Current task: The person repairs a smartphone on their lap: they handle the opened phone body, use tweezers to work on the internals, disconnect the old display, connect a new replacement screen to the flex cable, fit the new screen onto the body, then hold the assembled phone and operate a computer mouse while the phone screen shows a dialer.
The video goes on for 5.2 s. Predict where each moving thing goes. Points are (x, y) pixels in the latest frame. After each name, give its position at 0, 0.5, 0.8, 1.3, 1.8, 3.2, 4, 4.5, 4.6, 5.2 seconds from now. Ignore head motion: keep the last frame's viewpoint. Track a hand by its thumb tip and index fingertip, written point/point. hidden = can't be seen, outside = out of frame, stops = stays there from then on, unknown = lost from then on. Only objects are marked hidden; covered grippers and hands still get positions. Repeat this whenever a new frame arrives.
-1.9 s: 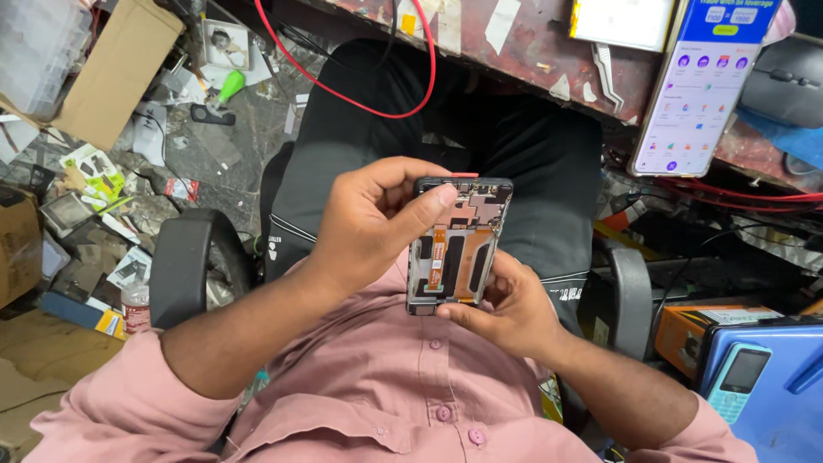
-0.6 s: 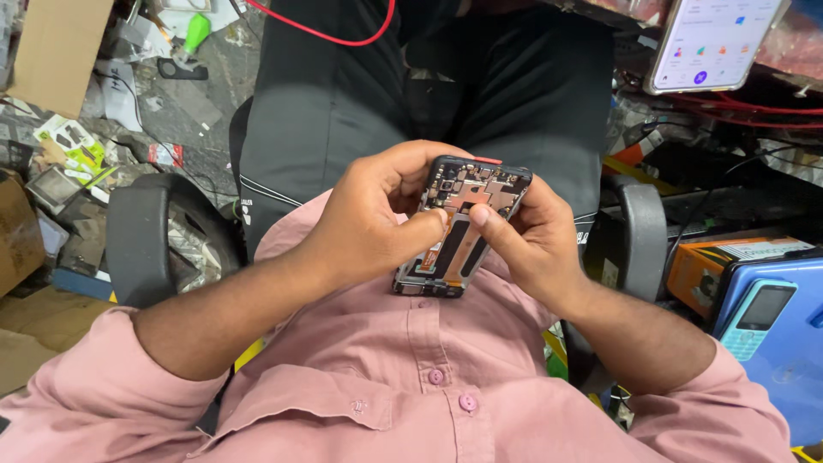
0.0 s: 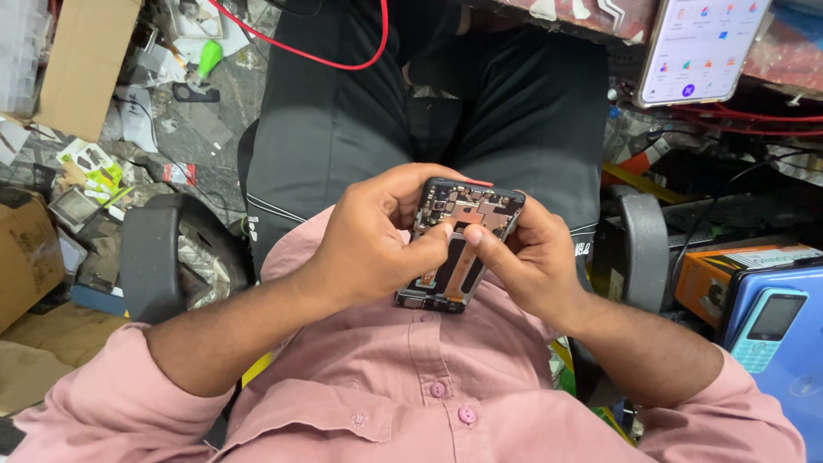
opened Vivo smartphone: (459, 246) (471, 247) (474, 247) (475, 247) (473, 230) (424, 116) (436, 118) (434, 120) (431, 121) (412, 121)
white phone battery with yellow edges: outside outside outside outside outside (505, 164) (470, 177) (459, 167) (456, 167) (439, 168)
left hand: (452, 230)/(474, 188) (447, 251)/(482, 185) (443, 240)/(482, 183) (444, 229)/(476, 173) (457, 253)/(482, 187) (426, 172)/(417, 89) (412, 173)/(396, 85) (418, 189)/(402, 95) (424, 189)/(402, 100) (412, 166)/(375, 72)
right hand: (478, 233)/(470, 207) (492, 237)/(488, 214) (497, 236)/(492, 212) (494, 235)/(489, 213) (530, 183)/(502, 162) (535, 161)/(528, 135) (509, 162)/(517, 119) (494, 160)/(560, 84) (490, 156)/(558, 88) (468, 165)/(490, 94)

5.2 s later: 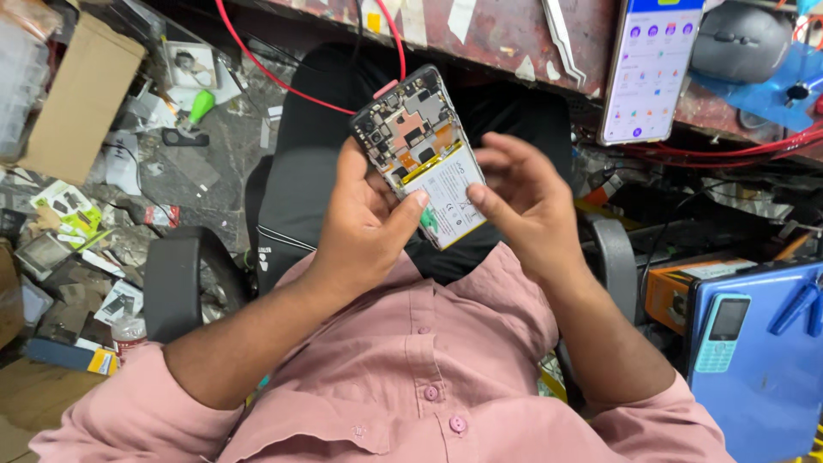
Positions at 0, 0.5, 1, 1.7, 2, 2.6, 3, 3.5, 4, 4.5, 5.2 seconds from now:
opened Vivo smartphone: (422, 157) (411, 144) (414, 153) (419, 159) (418, 162) (428, 151) (458, 208) (464, 211) (430, 162) (426, 208) (424, 221)
white phone battery with yellow edges: (445, 195) (435, 188) (432, 181) (432, 182) (432, 184) (439, 174) (450, 229) (453, 233) (431, 189) hidden hidden
left hand: (422, 194)/(391, 118) (403, 183)/(321, 77) (401, 178)/(339, 89) (334, 119)/(364, 107) (336, 121)/(364, 111) (411, 170)/(413, 139) (441, 232)/(441, 202) (444, 241)/(442, 198) (427, 199)/(415, 165) (428, 195)/(377, 103) (432, 206)/(428, 175)
right hand: (471, 192)/(485, 135) (462, 212)/(468, 152) (461, 210)/(475, 157) (461, 204)/(471, 157) (463, 203)/(472, 159) (463, 202)/(457, 169) (493, 197)/(476, 176) (481, 202)/(482, 168) (422, 248)/(449, 165) (501, 250)/(419, 224) (447, 244)/(441, 222)

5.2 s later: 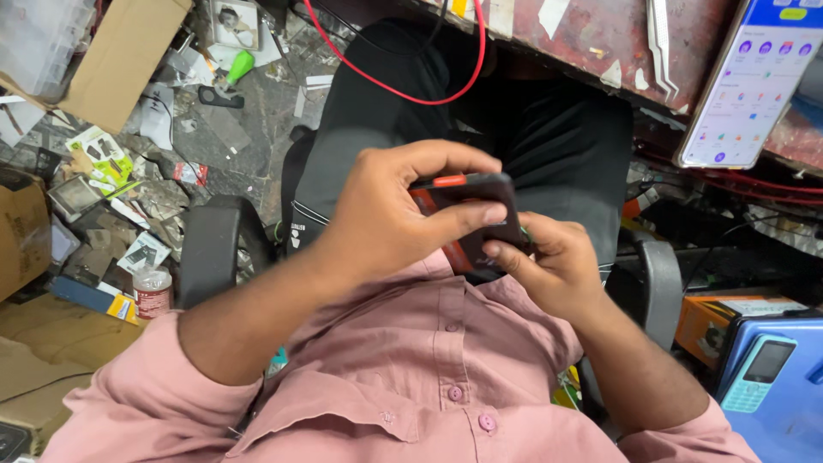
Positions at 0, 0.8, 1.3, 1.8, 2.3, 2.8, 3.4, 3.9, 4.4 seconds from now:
opened Vivo smartphone: (473, 224) (456, 246) (461, 264) (462, 265) (461, 263) (457, 259) (446, 258) (480, 257) (493, 262)
left hand: (493, 214)/(492, 179) (466, 239)/(454, 219) (462, 251)/(453, 230) (464, 251)/(455, 232) (466, 247)/(455, 231) (463, 243)/(450, 227) (449, 238)/(442, 224) (492, 241)/(478, 222) (506, 245)/(496, 225)
right hand: (489, 248)/(485, 225) (489, 285)/(470, 254) (497, 272)/(472, 269) (499, 271)/(473, 269) (495, 270)/(479, 275) (487, 269)/(483, 281) (470, 263)/(457, 273) (507, 267)/(487, 279) (518, 273)/(495, 277)

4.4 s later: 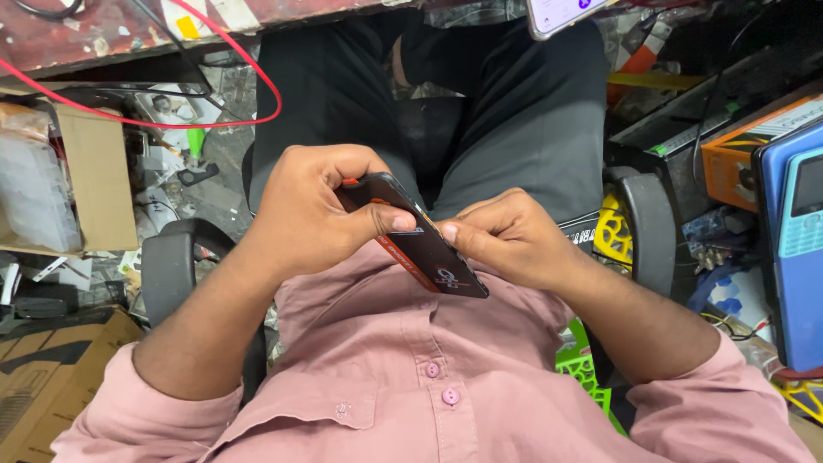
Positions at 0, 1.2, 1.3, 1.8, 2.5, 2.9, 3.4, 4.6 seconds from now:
opened Vivo smartphone: (414, 237) (407, 236) (394, 230) (392, 222) (387, 208) (389, 179) (398, 188) (425, 196)
left hand: (409, 218)/(390, 204) (382, 208)/(371, 199) (369, 205)/(363, 192) (400, 141)/(392, 129) (353, 175)/(355, 163) (346, 170)/(348, 148) (331, 156)/(359, 144) (374, 258)/(366, 262)
right hand: (451, 232)/(435, 244) (430, 221)/(435, 250) (422, 222)/(433, 251) (381, 214)/(391, 237) (417, 219)/(399, 200) (422, 195)/(406, 176) (418, 198)/(402, 175) (444, 196)/(434, 195)

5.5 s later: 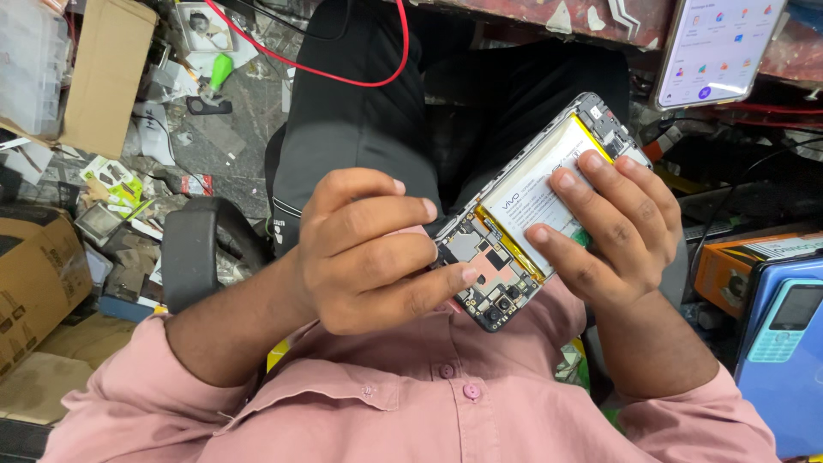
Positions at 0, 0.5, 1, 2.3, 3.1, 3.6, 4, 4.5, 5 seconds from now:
opened Vivo smartphone: (538, 211) (552, 207) (538, 206) (495, 211) (498, 204) (496, 206) (496, 204) (494, 193) (502, 192)
white phone battery with yellow edges: (550, 193) (569, 189) (554, 187) (487, 208) (493, 204) (490, 203) (491, 200) (501, 187) (509, 184)
left hand: (458, 281)/(469, 270) (414, 210)/(434, 205) (418, 198)/(472, 202) (443, 248)/(460, 205) (445, 241)/(467, 189) (441, 245)/(462, 189) (440, 246)/(461, 186) (441, 237)/(467, 180) (450, 235)/(478, 172)
right hand: (528, 221)/(525, 224) (552, 224)/(544, 224) (540, 213)/(530, 216) (509, 211)/(491, 205) (495, 236)/(478, 215) (507, 227)/(478, 214) (504, 226)/(480, 209) (512, 220)/(487, 199) (502, 224)/(488, 202)

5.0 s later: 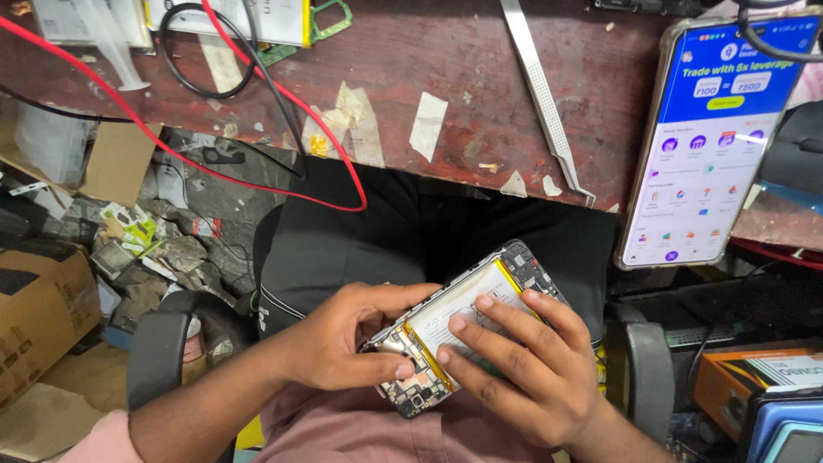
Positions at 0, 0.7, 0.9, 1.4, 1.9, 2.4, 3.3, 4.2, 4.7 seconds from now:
opened Vivo smartphone: (464, 328) (456, 328) (457, 330) (492, 341) (480, 273) (478, 270) (452, 377) (442, 442) (412, 286)
white phone battery with yellow edges: (472, 320) (468, 322) (469, 323) (503, 332) (472, 275) (468, 276) (472, 362) hidden hidden
left hand: (407, 371)/(448, 294) (407, 358)/(451, 286) (405, 359)/(452, 287) (432, 356)/(472, 287) (446, 269)/(465, 229) (469, 251)/(484, 216) unknown
right hand: (459, 369)/(445, 347) (450, 372)/(442, 349) (449, 375)/(441, 352) (493, 389)/(482, 366) (488, 375)/(484, 361) (494, 363)/(486, 358) (471, 379)/(457, 389) (451, 410)/(459, 389) (416, 315)/(432, 294)

